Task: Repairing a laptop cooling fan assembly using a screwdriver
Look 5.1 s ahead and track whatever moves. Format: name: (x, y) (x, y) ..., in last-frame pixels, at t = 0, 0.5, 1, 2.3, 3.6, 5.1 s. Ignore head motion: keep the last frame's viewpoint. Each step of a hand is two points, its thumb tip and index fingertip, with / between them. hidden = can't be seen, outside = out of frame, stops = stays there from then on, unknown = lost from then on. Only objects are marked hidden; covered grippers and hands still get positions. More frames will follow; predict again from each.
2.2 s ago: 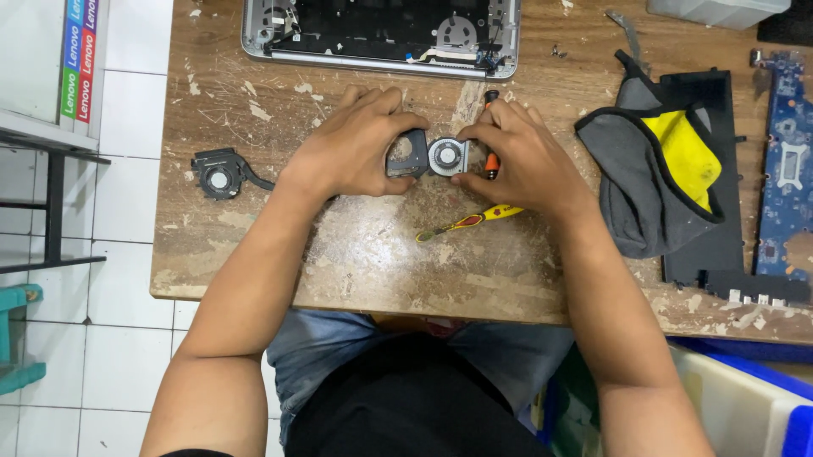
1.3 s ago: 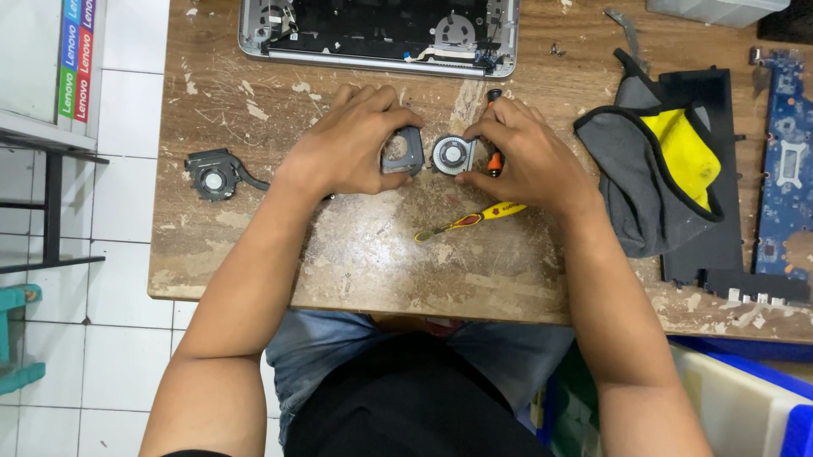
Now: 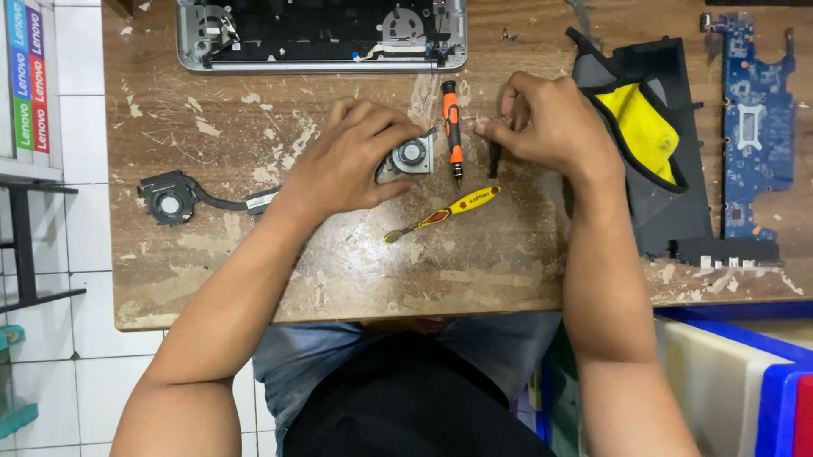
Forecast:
small silver cooling fan: (412, 154) (417, 160) (419, 150) (424, 148) (428, 150) (427, 154)
small black brush: (494, 152) (495, 151) (467, 102) (458, 110) (473, 113) (452, 151)
left hand: (413, 192)/(422, 132) (421, 189)/(437, 127) (438, 178)/(434, 113) (445, 172)/(433, 110) (448, 180)/(438, 119) (454, 187)/(441, 119)
right hand: (482, 133)/(509, 122) (487, 151)/(489, 120) (464, 118)/(459, 86) (439, 113)/(452, 107) (455, 105)/(468, 113) (428, 159)/(441, 155)

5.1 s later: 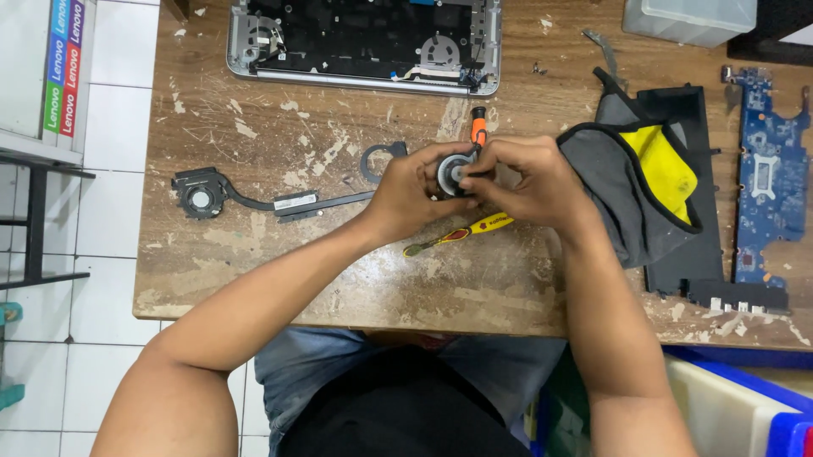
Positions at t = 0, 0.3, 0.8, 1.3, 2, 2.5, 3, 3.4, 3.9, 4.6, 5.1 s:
small black brush: (483, 174) (488, 166) (497, 153) (496, 154) (497, 157) (494, 162) (491, 168) (488, 173) (497, 161) (500, 161) (493, 177)
right hand: (459, 179)/(472, 177) (447, 172)/(456, 172) (469, 147)/(481, 152) (467, 149)/(480, 155) (472, 153)/(486, 159) (458, 172)/(471, 172) (460, 178)/(473, 175) (469, 174)/(481, 173) (470, 160)/(482, 161) (472, 160)/(486, 163) (470, 180)/(482, 177)

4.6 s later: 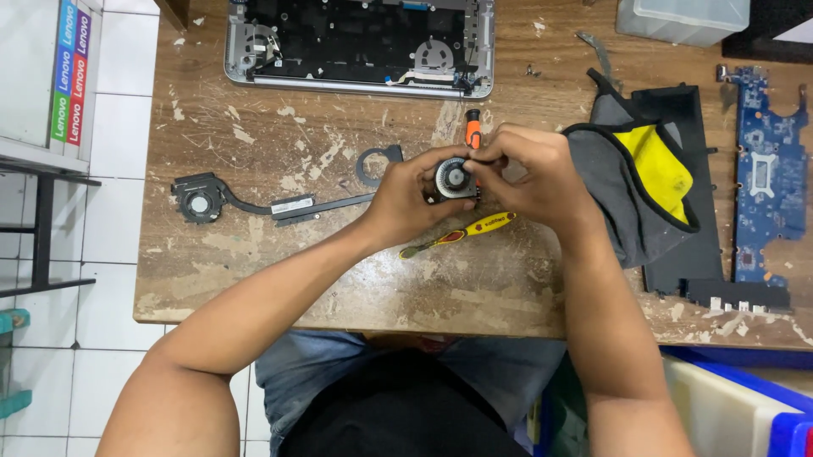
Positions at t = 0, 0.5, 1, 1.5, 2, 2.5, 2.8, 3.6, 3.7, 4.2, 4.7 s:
small black brush: (492, 163) (485, 179) (489, 169) (493, 159) (497, 149) (482, 171) (490, 167) hidden hidden hidden hidden
right hand: (464, 161)/(478, 165) (463, 182)/(474, 179) (456, 189)/(468, 185) (455, 181)/(467, 179) (473, 147)/(490, 150) (462, 174)/(472, 172) (466, 167)/(480, 170) (460, 192)/(470, 187) (459, 188)/(466, 185) (460, 176)/(468, 175) (468, 159)/(475, 161)

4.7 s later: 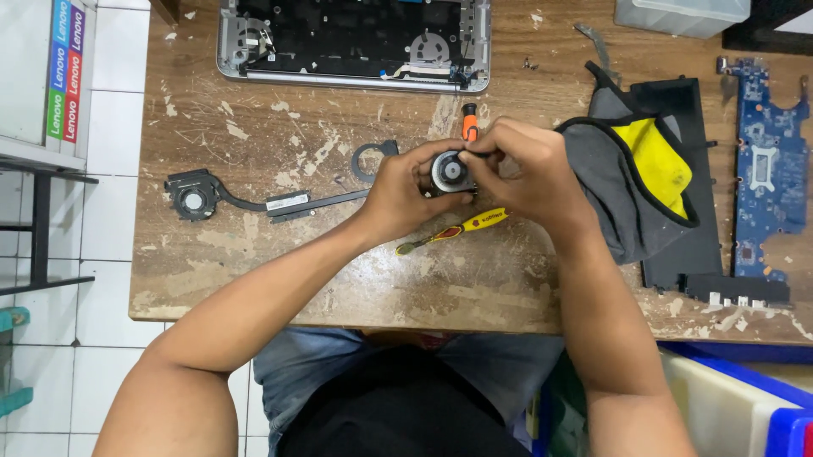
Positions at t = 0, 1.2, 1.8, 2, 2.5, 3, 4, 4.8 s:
right hand: (464, 153)/(472, 155) (451, 186)/(462, 180) (467, 153)/(478, 153) (469, 149)/(480, 153) (460, 150)/(468, 158) (456, 158)/(464, 163) (463, 153)/(465, 158) (461, 162)/(471, 167)

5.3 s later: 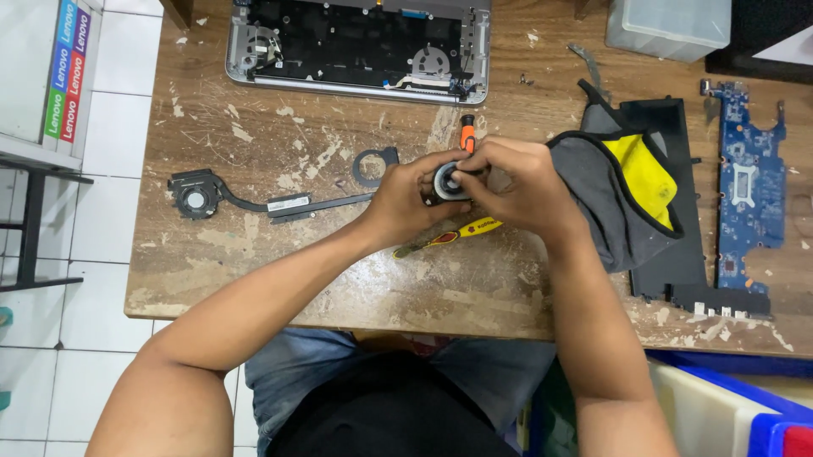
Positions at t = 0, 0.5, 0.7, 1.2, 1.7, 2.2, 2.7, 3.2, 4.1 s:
right hand: (456, 173)/(466, 174) (450, 173)/(463, 169) (445, 187)/(459, 181) (446, 176)/(460, 173) (446, 177)/(464, 176) (447, 166)/(460, 171) (453, 164)/(470, 162) (459, 156)/(477, 157) (452, 171)/(468, 171)

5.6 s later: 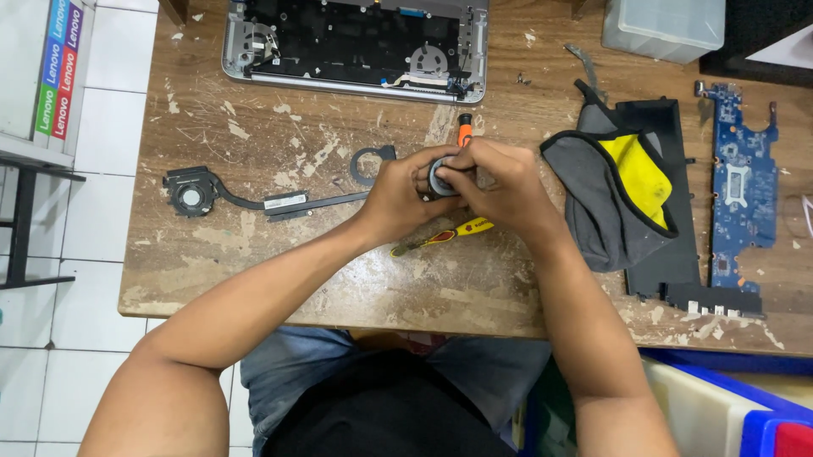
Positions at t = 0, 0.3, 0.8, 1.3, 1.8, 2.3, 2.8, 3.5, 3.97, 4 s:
left hand: (463, 203)/(462, 147) (462, 204)/(463, 146) (465, 204)/(462, 146) (467, 205)/(464, 148) (469, 209)/(466, 148) (467, 200)/(462, 144) (464, 200)/(462, 138) (464, 193)/(459, 129) stops
right hand: (440, 173)/(455, 171) (443, 189)/(455, 184) (442, 177)/(457, 173) (450, 166)/(463, 165) (447, 165)/(455, 164) (464, 180)/(474, 173) (451, 187)/(461, 178) (471, 170)/(483, 162) (463, 172)/(474, 166) (461, 171)/(472, 166)

